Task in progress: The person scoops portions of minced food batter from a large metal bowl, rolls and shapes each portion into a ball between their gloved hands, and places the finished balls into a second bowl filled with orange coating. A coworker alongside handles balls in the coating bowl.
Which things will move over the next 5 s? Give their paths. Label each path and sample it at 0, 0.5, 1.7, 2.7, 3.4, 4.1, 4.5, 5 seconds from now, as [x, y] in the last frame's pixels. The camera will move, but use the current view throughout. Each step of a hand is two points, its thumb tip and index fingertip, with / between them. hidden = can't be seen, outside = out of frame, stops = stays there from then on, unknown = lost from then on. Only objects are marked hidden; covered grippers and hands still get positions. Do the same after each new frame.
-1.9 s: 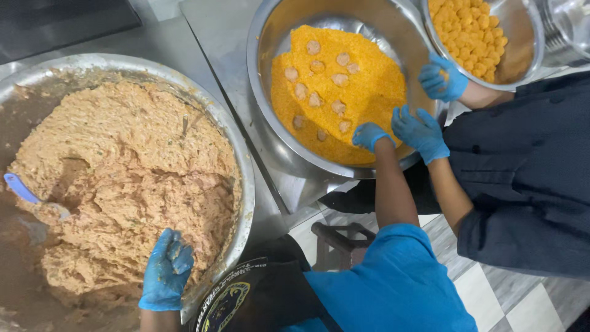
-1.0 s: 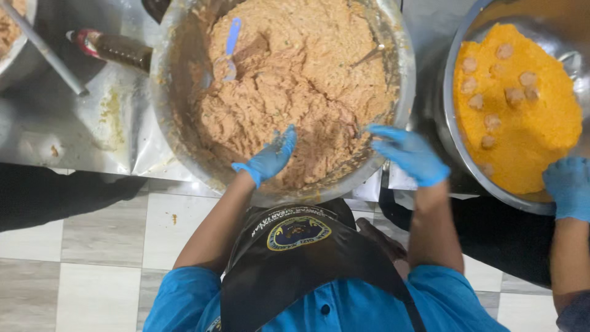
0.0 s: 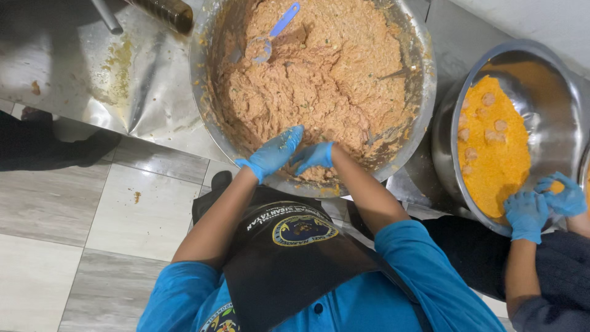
large ball of minced batter: [315, 172] [303, 143] [327, 124] [341, 130] [341, 131] [330, 128] stops
left hand: [298, 136]/[299, 128] [289, 114]/[314, 120] [312, 110]/[320, 104] [326, 115]/[339, 107] [321, 114]/[337, 106] [309, 110]/[324, 102] [318, 110]/[336, 112] [312, 99]/[336, 96]
right hand: [291, 177]/[286, 167] [310, 139]/[299, 132] [344, 118]/[337, 107] [365, 124]/[350, 106] [359, 121]/[341, 107] [353, 118]/[336, 109] [358, 120]/[341, 105] [359, 117]/[341, 106]

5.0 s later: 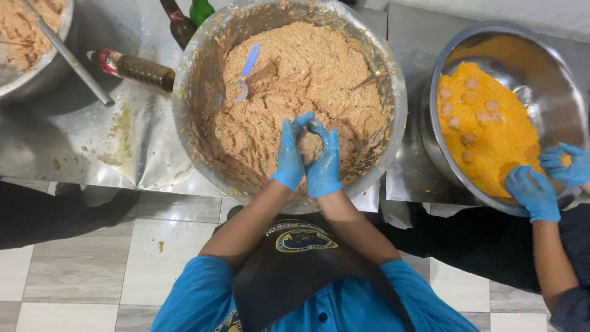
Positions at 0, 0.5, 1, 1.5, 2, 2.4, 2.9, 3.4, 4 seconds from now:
large ball of minced batter: [310, 145] [297, 147] [299, 146] [301, 142] [312, 141] [311, 145] [295, 145] stops
left hand: [285, 122]/[308, 114] [275, 128]/[295, 124] [273, 128]/[294, 121] [273, 127]/[294, 119] [299, 136]/[306, 118] [284, 124]/[311, 121] [270, 128]/[297, 123] [273, 129]/[295, 123] [279, 130]/[295, 124]
right hand: [333, 129]/[315, 122] [332, 131]/[321, 126] [333, 139]/[324, 121] [327, 137]/[312, 123] [324, 131]/[308, 122] [341, 129]/[324, 120] [332, 132]/[325, 116] [325, 139]/[319, 123] [347, 138]/[332, 117]

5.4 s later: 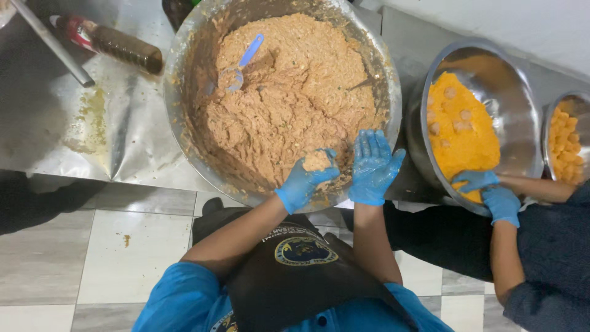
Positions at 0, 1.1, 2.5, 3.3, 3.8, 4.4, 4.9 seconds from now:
large ball of minced batter: [317, 163] [347, 173] [319, 156] [314, 176] [319, 176] [348, 185] [329, 175]
small batter ball: hidden [336, 154] hidden hidden hidden [441, 169] [441, 169]
small batter ball: hidden hidden hidden hidden hidden [367, 155] [421, 158]
left hand: [332, 171]/[334, 156] [349, 159]/[355, 157] [336, 163]/[331, 154] [331, 184]/[324, 173] [336, 183]/[330, 173] [348, 163]/[358, 165] [336, 163]/[333, 158]
right hand: [404, 151]/[378, 133] [344, 136]/[319, 142] [448, 148]/[445, 136] [437, 142]/[419, 128] [379, 142]/[349, 137] [375, 146]/[361, 143] [456, 153]/[453, 153]

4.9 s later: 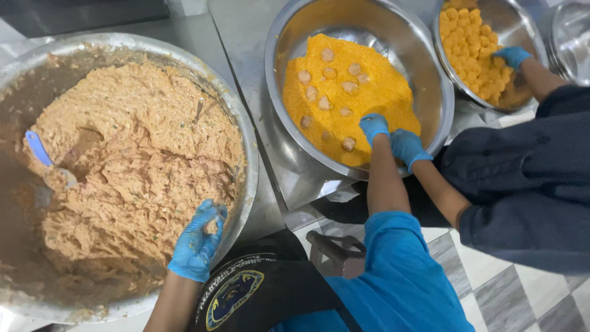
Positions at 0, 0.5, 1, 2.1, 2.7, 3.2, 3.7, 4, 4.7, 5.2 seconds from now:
large ball of minced batter: [211, 226] [190, 234] [161, 246] [217, 250] [187, 235] hidden hidden hidden hidden hidden
small batter ball: [315, 147] [369, 121] stops
small batter ball: hidden hidden hidden [191, 227] [349, 118] [349, 145] stops
left hand: [211, 211]/[209, 204] [217, 224]/[211, 206] [186, 243]/[170, 229] [230, 232]/[234, 227] [184, 208]/[188, 211] [153, 212]/[167, 214] [176, 228]/[177, 211] [150, 239]/[161, 229] [68, 245]/[100, 229] [17, 267]/[59, 245]
right hand: [357, 117]/[356, 118] [377, 92]/[379, 84] [312, 129]/[304, 117] [207, 207]/[174, 209] [339, 124]/[338, 120] [349, 118]/[356, 108] [222, 203]/[212, 189] [190, 238]/[187, 227] [129, 236]/[125, 228] [87, 255]/[68, 244]

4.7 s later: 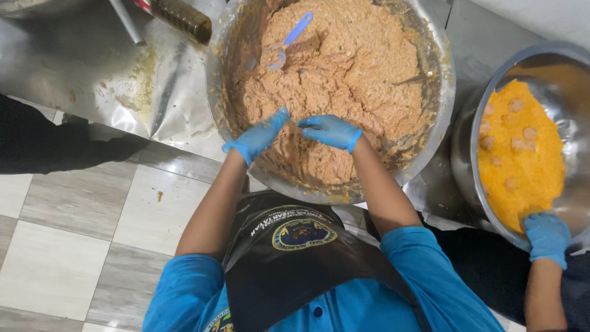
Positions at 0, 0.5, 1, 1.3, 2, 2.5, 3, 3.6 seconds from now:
large ball of minced batter: hidden hidden hidden [293, 163] [306, 135] [347, 127] [330, 123] [330, 115]
left hand: [284, 111]/[288, 115] [247, 102]/[262, 106] [246, 109]/[262, 112] [264, 110]/[282, 119] [300, 112]/[318, 119] [334, 115]/[337, 100] [317, 109]/[335, 106] [312, 96]/[331, 92]
right hand: [303, 135]/[297, 126] [260, 126]/[253, 108] [258, 155]/[256, 142] [284, 157]/[281, 145] [330, 136]/[321, 122] [354, 117]/[337, 107] [336, 127]/[346, 106] [369, 98]/[359, 89]

